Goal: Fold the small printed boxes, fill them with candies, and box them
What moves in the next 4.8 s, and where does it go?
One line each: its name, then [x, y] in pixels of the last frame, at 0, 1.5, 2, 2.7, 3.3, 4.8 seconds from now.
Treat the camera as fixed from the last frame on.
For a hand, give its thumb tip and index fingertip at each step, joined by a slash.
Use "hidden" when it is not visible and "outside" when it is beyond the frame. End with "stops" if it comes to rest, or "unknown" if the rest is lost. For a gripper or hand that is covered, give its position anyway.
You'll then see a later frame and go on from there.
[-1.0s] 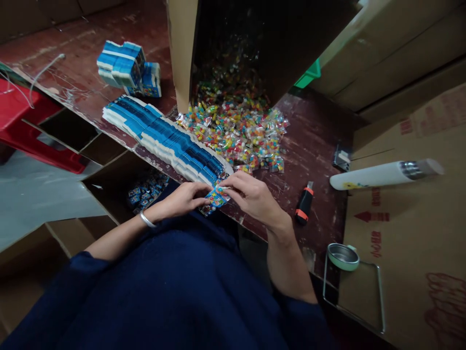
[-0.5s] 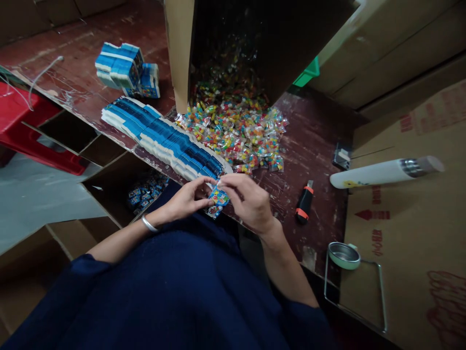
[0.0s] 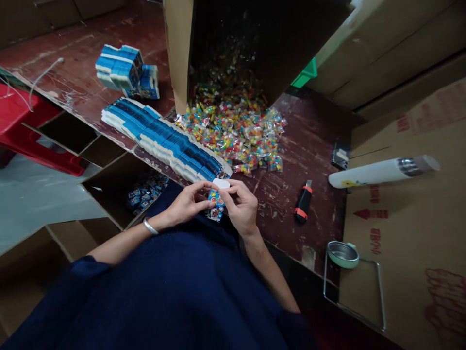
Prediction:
small blue printed box: hidden [221, 181] [208, 189] [213, 190] [208, 202] [183, 211]
left hand: [219, 203]/[217, 189] [184, 189]/[183, 185] [209, 190]/[216, 183] [212, 195]/[207, 174] [211, 199]/[206, 178] [175, 210]/[188, 197]
right hand: [221, 191]/[220, 194] [220, 198]/[219, 194] [210, 214]/[212, 194] [218, 190]/[224, 178] [217, 187]/[222, 185] [242, 172]/[240, 170]

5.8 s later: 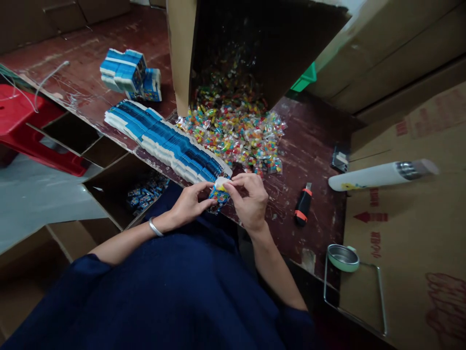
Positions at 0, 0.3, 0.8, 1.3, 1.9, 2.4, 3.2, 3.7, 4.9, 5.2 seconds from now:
small blue printed box: [218, 196] [218, 196] [215, 201] [213, 201] [166, 187] hidden hidden hidden hidden hidden
small blue printed box: hidden hidden hidden hidden [221, 180] [220, 188] [232, 185] [205, 196] [208, 204] [211, 203]
left hand: [219, 201]/[219, 189] [217, 199]/[216, 178] [219, 200]/[209, 184] [214, 202]/[216, 185] [170, 184]/[167, 173] [191, 180]/[188, 175] [196, 175]/[204, 179] [205, 200]/[216, 192] [210, 202]/[205, 187] [209, 205]/[210, 185]
right hand: [225, 182]/[227, 187] [226, 187]/[221, 186] [221, 188]/[224, 185] [220, 185]/[221, 193] [216, 198]/[215, 192] [239, 190]/[238, 190] [235, 200]/[234, 196] [210, 209]/[211, 187] [215, 190]/[219, 192] [215, 188]/[219, 191]

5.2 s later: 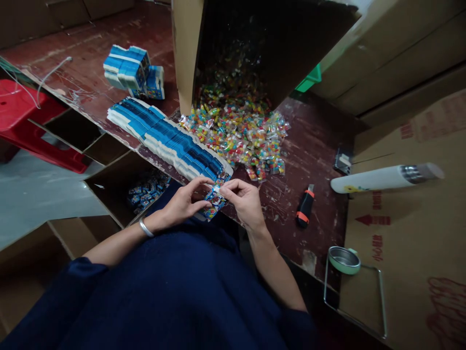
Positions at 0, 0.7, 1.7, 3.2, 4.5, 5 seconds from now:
small blue printed box: [213, 203] [193, 216] [218, 200] hidden hidden hidden
small blue printed box: hidden hidden hidden [223, 179] [213, 190] [212, 199]
left hand: [212, 205]/[213, 185] [192, 212]/[198, 197] [222, 203]/[221, 188] [188, 190]/[186, 189] [214, 196]/[208, 176] [213, 198]/[211, 185]
right hand: [219, 188]/[223, 192] [253, 176]/[254, 175] [225, 193]/[224, 190] [224, 197]/[222, 196] [220, 191]/[225, 183] [223, 190]/[226, 189]

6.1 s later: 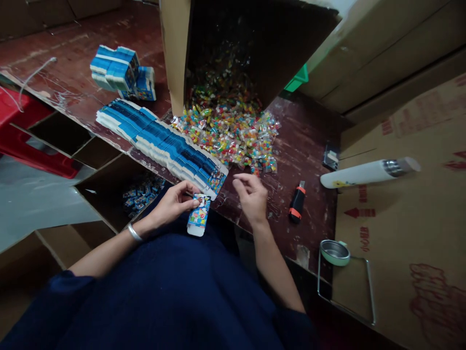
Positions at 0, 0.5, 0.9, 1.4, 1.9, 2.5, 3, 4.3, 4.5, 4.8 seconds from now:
small blue printed box: [198, 214] [183, 206] [206, 203] [213, 198] [213, 200] [209, 199] [151, 190] hidden hidden hidden
small blue printed box: hidden hidden hidden hidden hidden hidden [219, 181] [207, 194] [207, 193] [207, 203]
clear packet of colorful candy: [254, 175] [254, 177] [218, 194] hidden hidden hidden hidden hidden hidden hidden
left hand: [202, 205]/[197, 197] [181, 213]/[187, 209] [205, 207]/[210, 203] [215, 203]/[213, 182] [218, 204]/[208, 186] [209, 205]/[211, 184] [161, 187]/[166, 176] [210, 196]/[207, 185] [208, 198]/[204, 177] [210, 204]/[206, 190]
right hand: [238, 180]/[236, 178] [255, 178]/[253, 175] [229, 195]/[219, 194] [226, 194]/[225, 182] [218, 192]/[223, 185] [214, 188]/[218, 192] [210, 198]/[215, 187] [213, 196]/[217, 190] [214, 194]/[219, 181] [215, 192]/[216, 193]

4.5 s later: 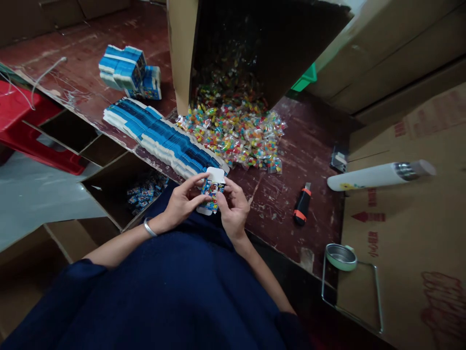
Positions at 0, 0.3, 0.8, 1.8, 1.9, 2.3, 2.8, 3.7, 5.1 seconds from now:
small blue printed box: [211, 193] [210, 202] [209, 201] [174, 218] [174, 219] [196, 200] [206, 200] [215, 198] [203, 204]
left hand: [212, 197]/[208, 176] [213, 203]/[210, 189] [209, 204]/[205, 185] [174, 219]/[184, 206] [174, 220]/[181, 215] [195, 201]/[197, 195] [208, 198]/[207, 194] [215, 201]/[217, 188] [203, 201]/[206, 191]
right hand: [218, 193]/[223, 180] [219, 191]/[219, 193] [214, 188]/[217, 188] [213, 196]/[217, 185] [213, 195]/[216, 185] [229, 186]/[230, 180] [252, 168]/[250, 170] [229, 191]/[227, 193] [215, 192]/[212, 192]

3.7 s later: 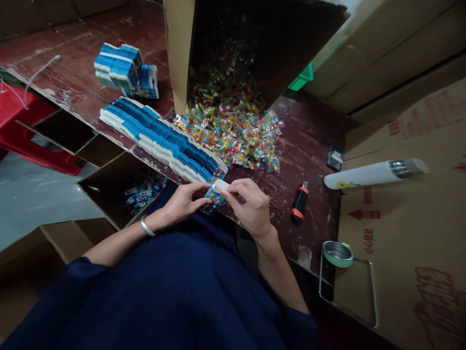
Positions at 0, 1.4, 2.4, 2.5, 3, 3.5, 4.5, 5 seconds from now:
small blue printed box: [214, 197] [202, 204] hidden hidden hidden hidden hidden hidden
small blue printed box: hidden hidden [213, 181] [216, 179] [223, 183] [214, 181] [208, 199] [209, 202]
left hand: [213, 201]/[216, 188] [202, 200]/[205, 191] [211, 179]/[211, 184] [216, 188]/[215, 178] [220, 193]/[214, 183] [212, 176]/[206, 183] [211, 200]/[214, 198] [212, 206]/[212, 190]
right hand: [227, 190]/[226, 192] [213, 192]/[211, 192] [220, 202]/[215, 204] [221, 200]/[216, 202] [232, 195]/[231, 197] [220, 202]/[215, 206] [215, 194]/[223, 193] [217, 191]/[216, 188]

